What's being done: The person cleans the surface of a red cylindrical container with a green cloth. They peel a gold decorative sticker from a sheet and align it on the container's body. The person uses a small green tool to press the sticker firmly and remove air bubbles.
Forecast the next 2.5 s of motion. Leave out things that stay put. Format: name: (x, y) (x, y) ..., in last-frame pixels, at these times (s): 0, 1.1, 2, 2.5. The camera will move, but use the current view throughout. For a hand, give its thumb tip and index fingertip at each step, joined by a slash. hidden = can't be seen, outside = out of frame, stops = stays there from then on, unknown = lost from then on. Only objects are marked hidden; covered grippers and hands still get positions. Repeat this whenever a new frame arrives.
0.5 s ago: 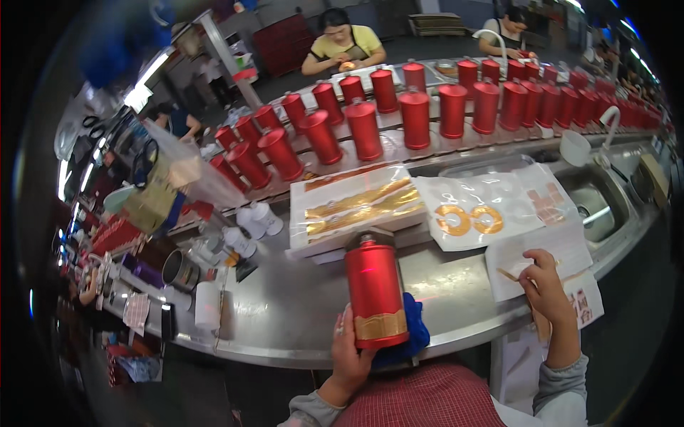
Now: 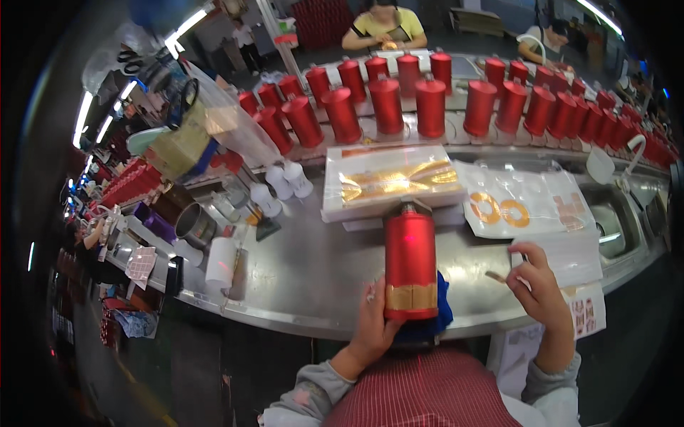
gold sticker strip: (497, 276) (424, 312) stops
left hand: (406, 316)/(377, 276) (397, 311)/(389, 311) (388, 307)/(373, 284) (405, 309)/(377, 282)
right hand: (509, 282)/(512, 280) (458, 311)/(461, 308) stops

